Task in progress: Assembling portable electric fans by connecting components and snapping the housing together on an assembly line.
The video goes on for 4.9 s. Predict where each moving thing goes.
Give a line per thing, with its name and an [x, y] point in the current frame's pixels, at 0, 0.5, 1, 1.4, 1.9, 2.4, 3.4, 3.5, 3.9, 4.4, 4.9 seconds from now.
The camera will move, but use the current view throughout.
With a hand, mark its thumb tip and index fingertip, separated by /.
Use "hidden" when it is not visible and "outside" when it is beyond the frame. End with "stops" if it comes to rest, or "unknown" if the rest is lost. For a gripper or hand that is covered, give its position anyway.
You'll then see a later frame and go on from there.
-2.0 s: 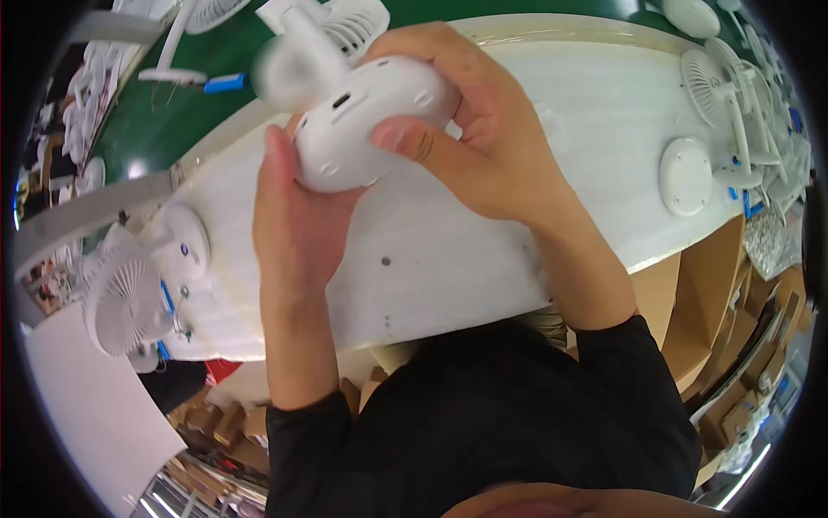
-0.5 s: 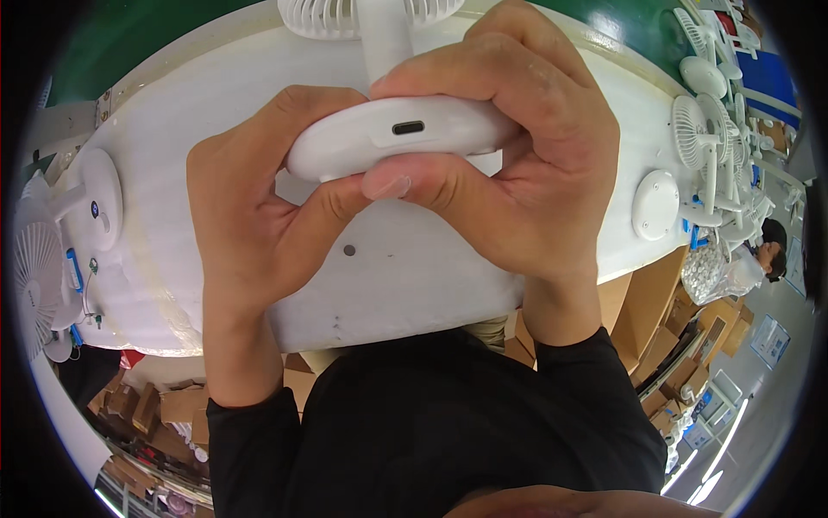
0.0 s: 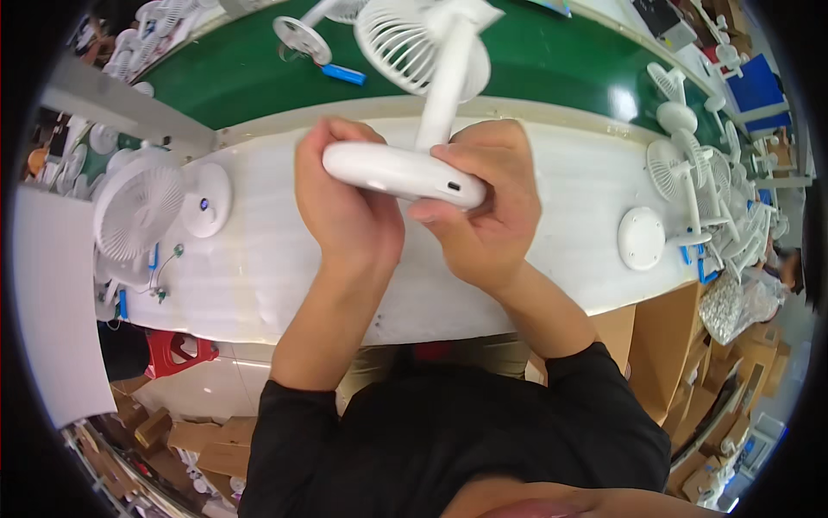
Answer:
white portable fan: [433, 110] [499, 82] [541, 85] [552, 118] [563, 125] [579, 122] [559, 157] [564, 147] [617, 117] [549, 95] [568, 33]
left hand: [315, 131]/[357, 143] [226, 50]/[314, 61] [201, 35]/[274, 26] [292, 64]/[376, 123] [197, 95]/[330, 154] [130, 109]/[370, 109] [120, 106]/[369, 112] [117, 178]/[378, 145] [172, 140]/[369, 21] [180, 156]/[175, 37] [176, 55]/[186, 0]
right hand: [413, 206]/[431, 154] [381, 164]/[348, 50] [389, 217]/[334, 29] [411, 221]/[336, 66] [397, 294]/[322, 65] [396, 256]/[345, 49] [386, 353]/outside [399, 367]/outside [376, 264]/[324, 53] [367, 217]/[325, 115] [553, 76]/[553, 37]

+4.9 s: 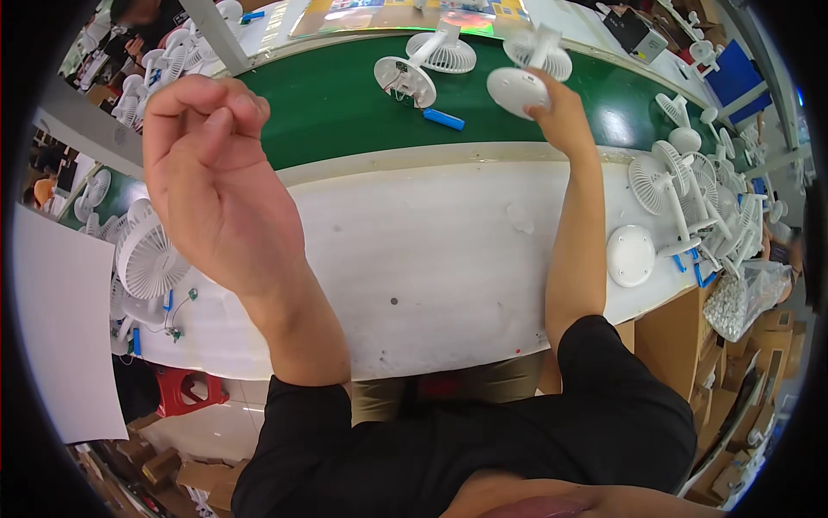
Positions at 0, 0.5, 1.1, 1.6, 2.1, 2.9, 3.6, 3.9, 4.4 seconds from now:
white portable fan: [529, 73] [603, 109] stops
white portable fan: [422, 63] [391, 64] [442, 89] [465, 119] [460, 130] [391, 86] [440, 97] [445, 99] [354, 99]
blue cylindrical battery: [444, 119] [446, 156] [448, 201] [484, 189] [486, 193] [477, 61] [431, 81] [437, 88] [358, 75]
left hand: [205, 127]/[208, 82] [187, 145]/[192, 108] [420, 119]/[404, 93] [411, 119]/[411, 107] [408, 130]/[420, 116] [344, 89]/[344, 81] [377, 85]/[372, 84] [375, 86]/[365, 80] [293, 77]/[296, 70]
right hand: [529, 112]/[525, 74] [421, 91]/[432, 59] [451, 113]/[448, 99] [449, 107]/[442, 83] [444, 108]/[440, 93] [479, 70]/[466, 58] [441, 91]/[440, 82] [434, 92]/[433, 80] [414, 97]/[396, 64]

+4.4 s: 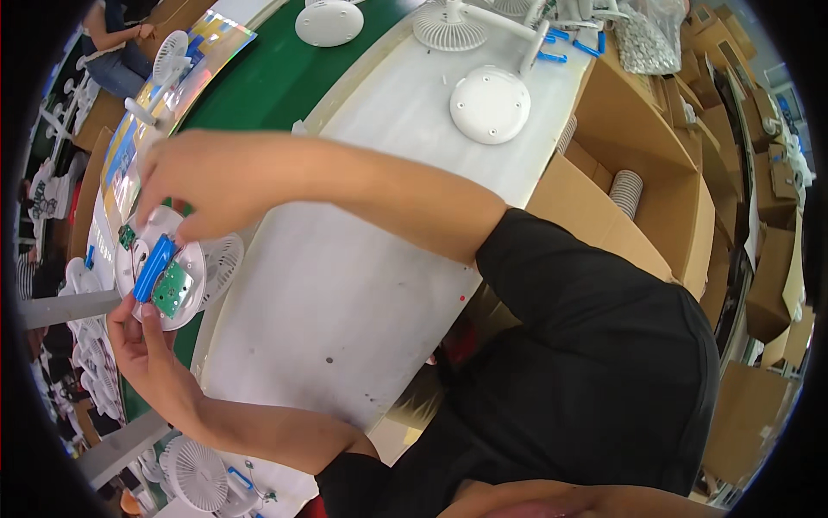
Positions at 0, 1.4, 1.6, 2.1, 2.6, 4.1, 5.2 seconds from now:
white portable fan: [175, 269] [171, 366] [188, 321] [183, 333] [152, 344] [159, 425] [165, 410]
round white base cover: [490, 105] [192, 278] [199, 287] [174, 362] [166, 434] [147, 509] [164, 488]
blue cylindrical battery: [154, 268] [201, 283] hidden hidden hidden hidden hidden
left hand: [141, 306]/[138, 297] [202, 302]/[169, 274] [213, 300]/[179, 271] [217, 327]/[180, 291] [223, 395]/[161, 354] [146, 434]/[132, 393] [154, 435]/[170, 386]
right hand: [187, 233]/[158, 232] [208, 212]/[190, 162] [219, 224]/[208, 185] [220, 288]/[184, 226] [228, 365]/[152, 336] [225, 399]/[173, 344] [251, 429]/[181, 335]

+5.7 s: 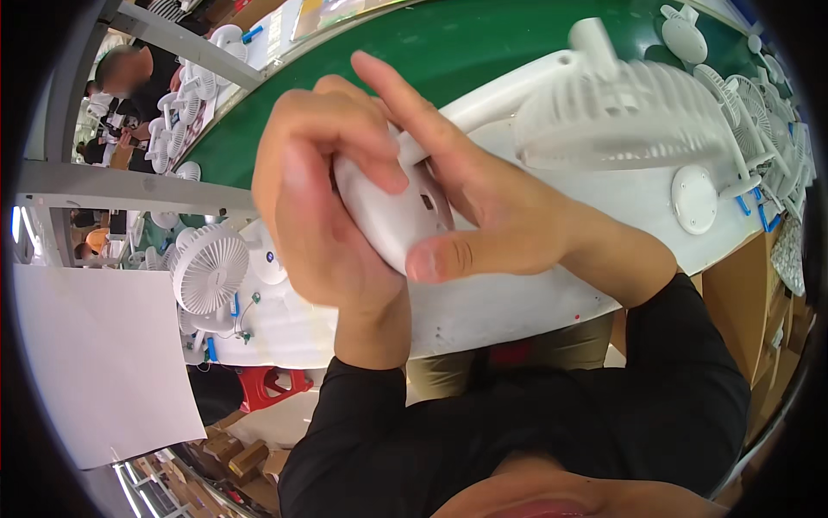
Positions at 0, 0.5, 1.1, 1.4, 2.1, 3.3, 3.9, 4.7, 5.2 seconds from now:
white portable fan: [498, 129] [543, 160] [468, 7] [596, 3] stops
white portable fan: hidden hidden [742, 119] [742, 119] [740, 144] [476, 106] [466, 123] [313, 78] [395, 63]
round white base cover: [366, 223] [402, 264] [455, 68] [614, 24] stops
blue cylindrical battery: hidden hidden hidden hidden [744, 203] [458, 218] [492, 232] [370, 89] outside
left hand: [258, 180]/[382, 126] [261, 273]/[398, 167] [257, 95]/[282, 65] [232, 119]/[245, 110] [264, 153]/[289, 140] [456, 98]/[440, 57] [400, 89]/[390, 50] [263, 83]/[260, 73] [348, 75]/[344, 64]
right hand: [405, 292]/[371, 77] [444, 335]/[360, 117] [434, 119]/[397, 75] [490, 48]/[482, 33] [739, 212]/[744, 187] [482, 51]/[497, 64] [457, 76]/[457, 64] [377, 89]/[372, 76] outside

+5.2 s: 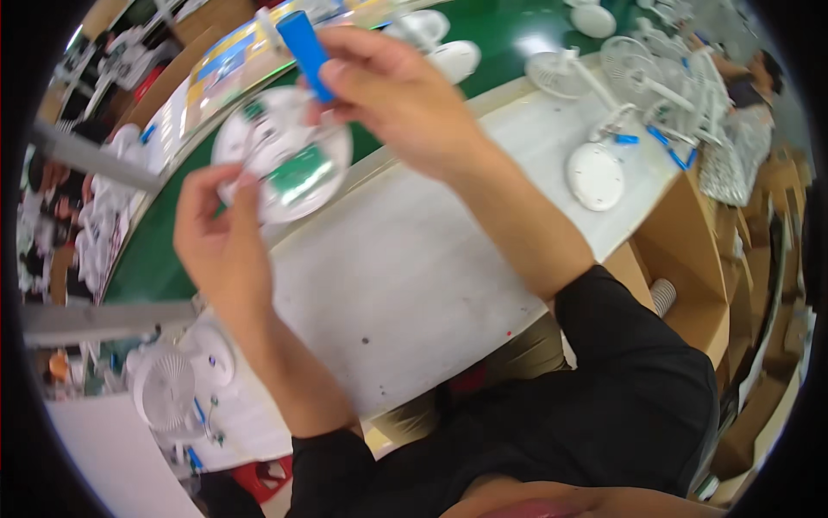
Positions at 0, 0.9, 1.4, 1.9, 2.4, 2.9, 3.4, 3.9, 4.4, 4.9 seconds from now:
white portable fan: [285, 155] [298, 149] [260, 161] [304, 156] [310, 152] [376, 148] [411, 171] [399, 140] [481, 150] [376, 164]
round white base cover: [595, 176] [595, 176] [595, 176] [581, 169] [608, 192] [405, 106] [425, 164] [437, 207] [505, 236] [387, 245]
blue cylindrical battery: [307, 56] [294, 141] [237, 162] [270, 136] [292, 132] hidden hidden hidden hidden hidden
left hand: [247, 180]/[241, 170] [254, 165]/[244, 155] [202, 197]/[204, 181] [237, 168]/[228, 132] [248, 175]/[231, 117] [344, 155]/[323, 108] [393, 202]/[348, 137] [396, 268]/[319, 183] [470, 278]/[420, 198] [262, 205]/[320, 201]
right hand: [324, 79]/[298, 58] [322, 117]/[306, 109] [296, 135]/[278, 113] [579, 170]/[587, 142] [615, 194]/[615, 153] [426, 86]/[414, 43] [456, 138]/[437, 90] [480, 215]/[483, 99] [528, 258]/[541, 154] [395, 265]/[380, 175]

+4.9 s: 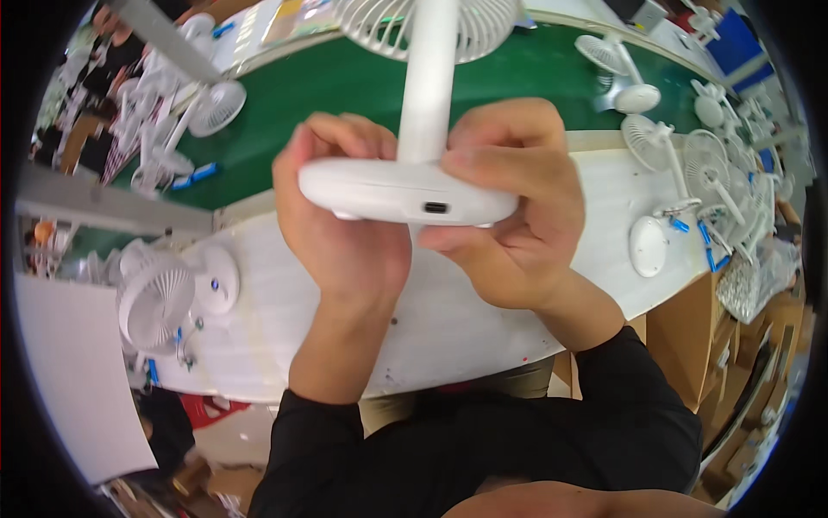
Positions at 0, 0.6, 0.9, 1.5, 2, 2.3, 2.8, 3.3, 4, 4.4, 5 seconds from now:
white portable fan: [422, 117] [406, 273] [459, 356] [493, 327] [504, 307] [522, 341] [520, 337] [502, 230] [626, 119] [626, 119] hidden
white fan with small clip base: hidden hidden hidden hidden hidden [415, 83] [415, 83] [415, 83] [440, 26] [496, 108] [478, 503]
round white base cover: [406, 210] [355, 376] [374, 443] [389, 450] [404, 487] outside [356, 509] [376, 366] [592, 129] [592, 129] hidden
left hand: [290, 128]/[350, 141] [236, 281]/[284, 223] [199, 289]/[237, 230] [270, 398]/[354, 336] [244, 339]/[351, 278] [209, 326]/[319, 259] [229, 315]/[340, 263] [297, 194]/[340, 179] [164, 224]/[170, 205] [245, 172]/[244, 154] [450, 455]/[446, 438]
right hand: [408, 234]/[422, 127] [373, 290]/[332, 201] [381, 332]/[326, 219] [392, 384]/[335, 214] [410, 378]/[349, 171] [403, 382]/[349, 175] [408, 391]/[350, 176] [393, 322]/[343, 177] [455, 36]/[468, 3] [559, 102]/[556, 87] [551, 451]/[514, 428]

